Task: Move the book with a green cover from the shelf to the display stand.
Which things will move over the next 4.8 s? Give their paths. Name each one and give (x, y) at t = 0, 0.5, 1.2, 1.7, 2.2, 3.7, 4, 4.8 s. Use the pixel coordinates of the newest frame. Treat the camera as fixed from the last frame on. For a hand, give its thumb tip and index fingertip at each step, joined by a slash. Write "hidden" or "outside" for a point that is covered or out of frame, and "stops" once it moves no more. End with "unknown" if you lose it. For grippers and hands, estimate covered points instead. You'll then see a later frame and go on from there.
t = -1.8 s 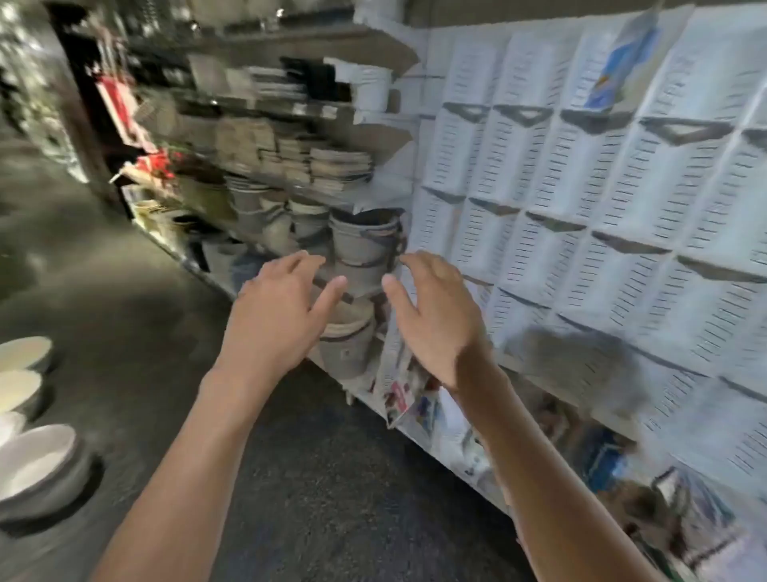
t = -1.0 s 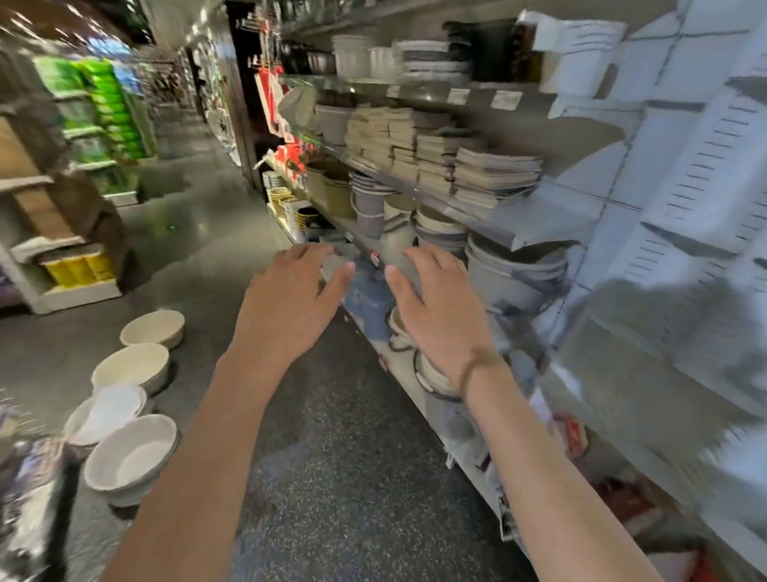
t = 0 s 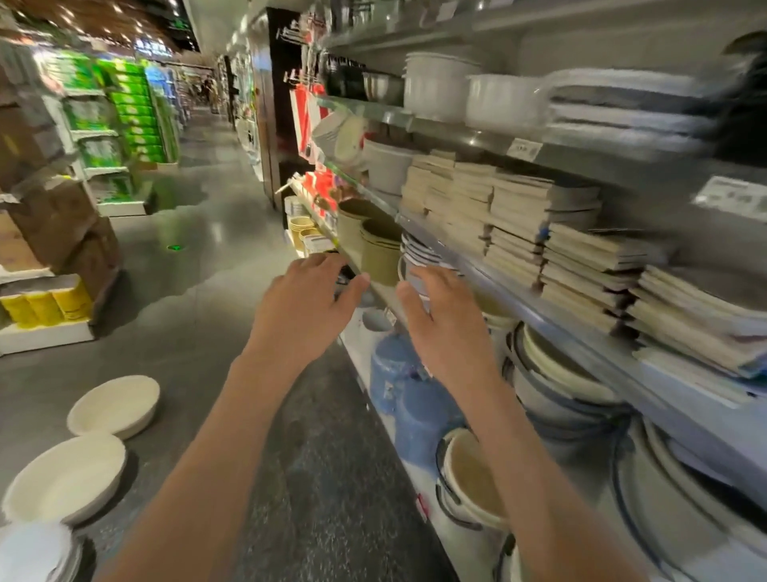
green-cover book bundle: hidden (441, 161) (441, 161) (441, 161) (441, 161) (435, 162) (432, 164) (428, 173)
left hand: (363, 271)/(350, 263) (387, 203)/(381, 202) (363, 167)/(362, 178) (385, 160)/(389, 167) (408, 157)/(411, 166) (405, 152)/(411, 152) (402, 148)/(405, 150) (400, 163)/(407, 156)
right hand: (403, 285)/(407, 276) (405, 206)/(410, 208) (376, 175)/(383, 175) (397, 168)/(410, 168) (410, 163)/(429, 160) (412, 147)/(433, 154) (414, 152)/(428, 156) (409, 165)/(420, 159)

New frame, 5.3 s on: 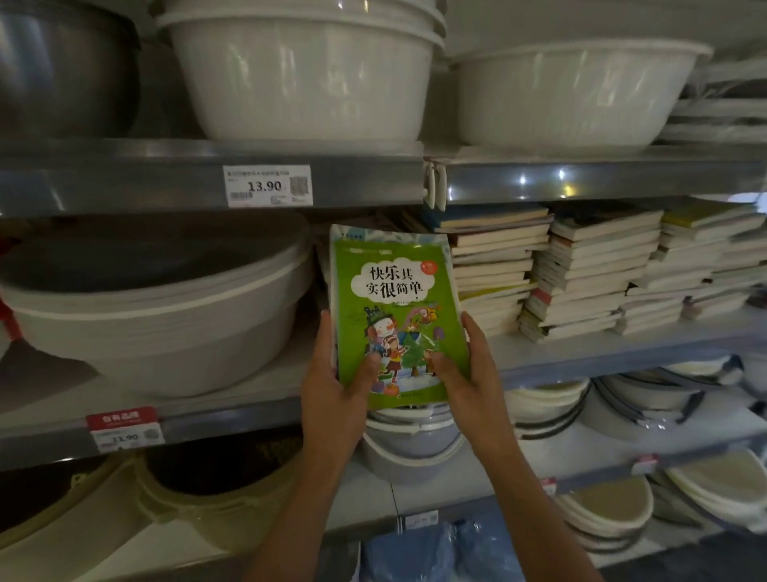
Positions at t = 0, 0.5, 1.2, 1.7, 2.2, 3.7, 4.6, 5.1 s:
green-cover book bundle: (397, 318) (543, 400) outside outside outside outside outside outside
left hand: (376, 352)/(334, 310) (535, 454)/(467, 379) outside outside outside outside outside outside
right hand: (434, 355)/(456, 314) (603, 464)/(645, 405) outside outside outside outside outside outside

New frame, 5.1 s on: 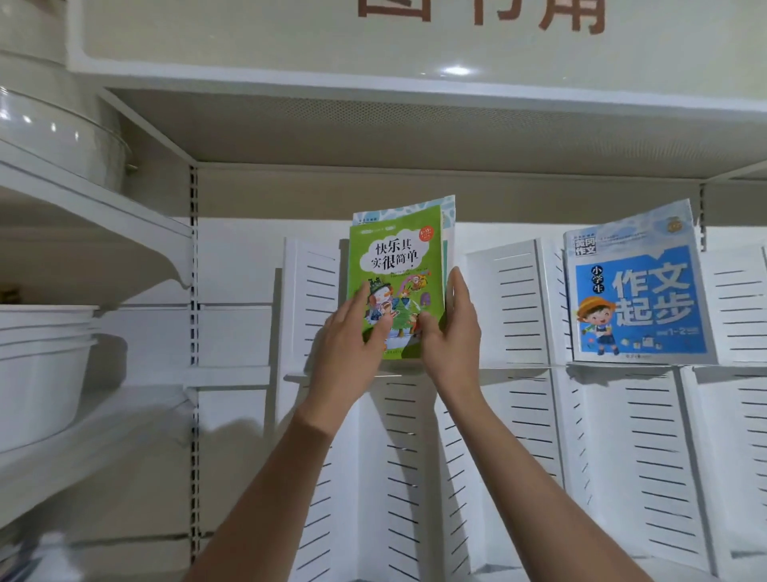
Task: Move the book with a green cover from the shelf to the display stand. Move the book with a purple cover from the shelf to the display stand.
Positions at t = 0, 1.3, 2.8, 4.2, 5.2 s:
green-cover book bundle: (399, 280) (401, 295) hidden hidden hidden
left hand: (385, 313)/(364, 282) (400, 325)/(395, 302) unknown
right hand: (422, 317)/(452, 269) (439, 341)/(456, 288) unknown

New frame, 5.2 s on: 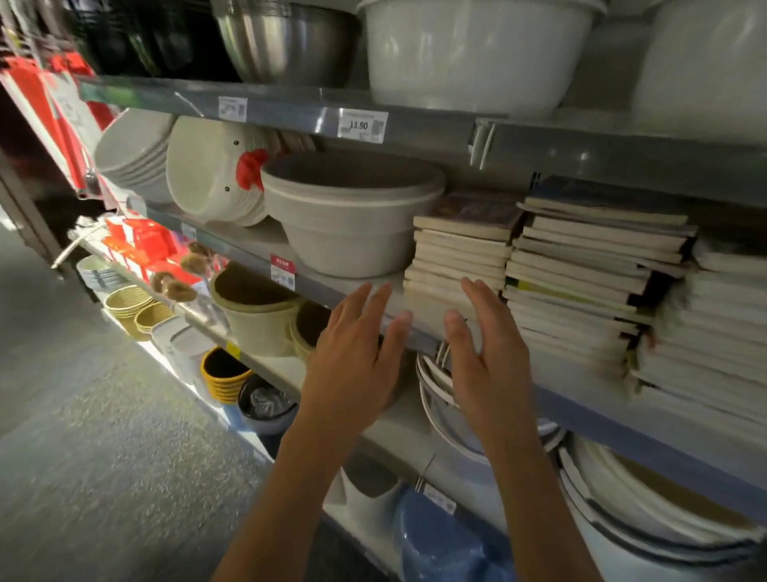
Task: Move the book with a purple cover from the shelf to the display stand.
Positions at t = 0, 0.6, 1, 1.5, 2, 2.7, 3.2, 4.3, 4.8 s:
purple-cover book bundle: (470, 216) (470, 216) (470, 216) (467, 214) (463, 214) (444, 217) (431, 236) (390, 287) (539, 579)
left hand: (408, 311)/(389, 279) (416, 236)/(418, 228) (433, 225)/(427, 207) (448, 249)/(444, 215) (439, 251)/(438, 216) (411, 217)/(420, 205) (395, 258)/(398, 228) (355, 315)/(356, 267) outside/(465, 478)
right hand: (455, 312)/(463, 276) (435, 248)/(477, 226) (448, 237)/(487, 220) (453, 244)/(486, 225) (458, 243)/(486, 228) (462, 234)/(500, 227) (443, 276)/(482, 262) (387, 338)/(434, 315) outside

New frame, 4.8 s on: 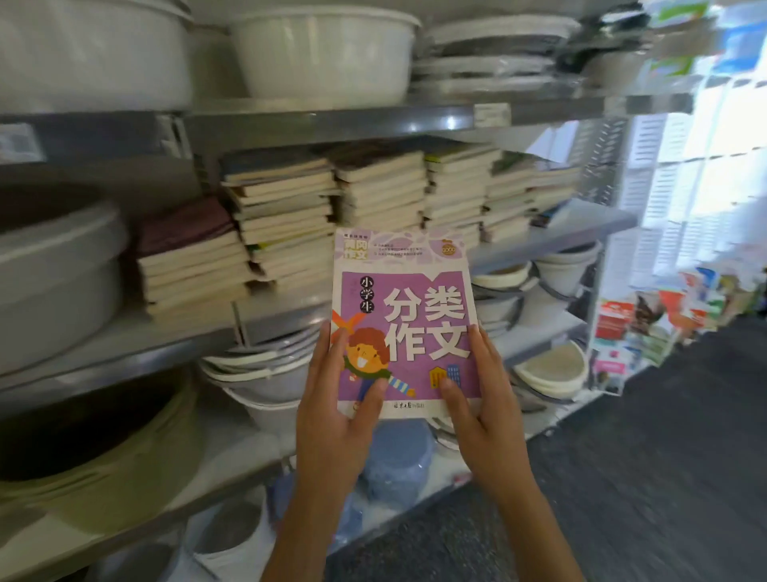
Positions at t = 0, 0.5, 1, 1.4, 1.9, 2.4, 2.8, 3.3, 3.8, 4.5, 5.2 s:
purple-cover book bundle: (404, 324) (753, 381) outside outside outside outside outside outside outside (760, 28) (728, 38)
left hand: (387, 377)/(351, 320) (712, 429)/(655, 357) outside/(766, 308) outside outside outside outside outside/(756, 121) outside/(766, 84) (743, 49)/(734, 30) (725, 49)/(709, 56)
right hand: (443, 372)/(473, 323) outside outside outside outside outside outside outside outside (761, 47)/outside (719, 60)/(733, 42)

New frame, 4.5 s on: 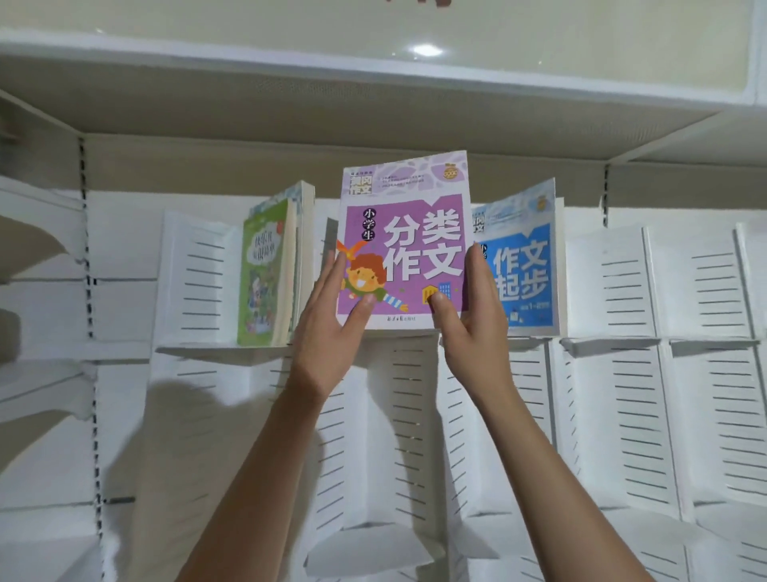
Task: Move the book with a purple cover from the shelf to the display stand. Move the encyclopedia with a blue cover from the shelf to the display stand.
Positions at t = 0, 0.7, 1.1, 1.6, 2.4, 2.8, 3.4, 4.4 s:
purple-cover book bundle: (403, 244) (397, 261) (398, 262) (398, 263) (406, 280) (406, 280) hidden hidden
left hand: (374, 292)/(343, 249) (381, 286)/(387, 295) (377, 266)/(392, 274) (388, 274)/(392, 276) (411, 484)/(369, 399) outside unknown
right hand: (436, 288)/(475, 243) (418, 306)/(446, 269) (414, 300)/(440, 256) (412, 306)/(430, 260) (453, 446)/(458, 381) outside/(364, 543) unknown

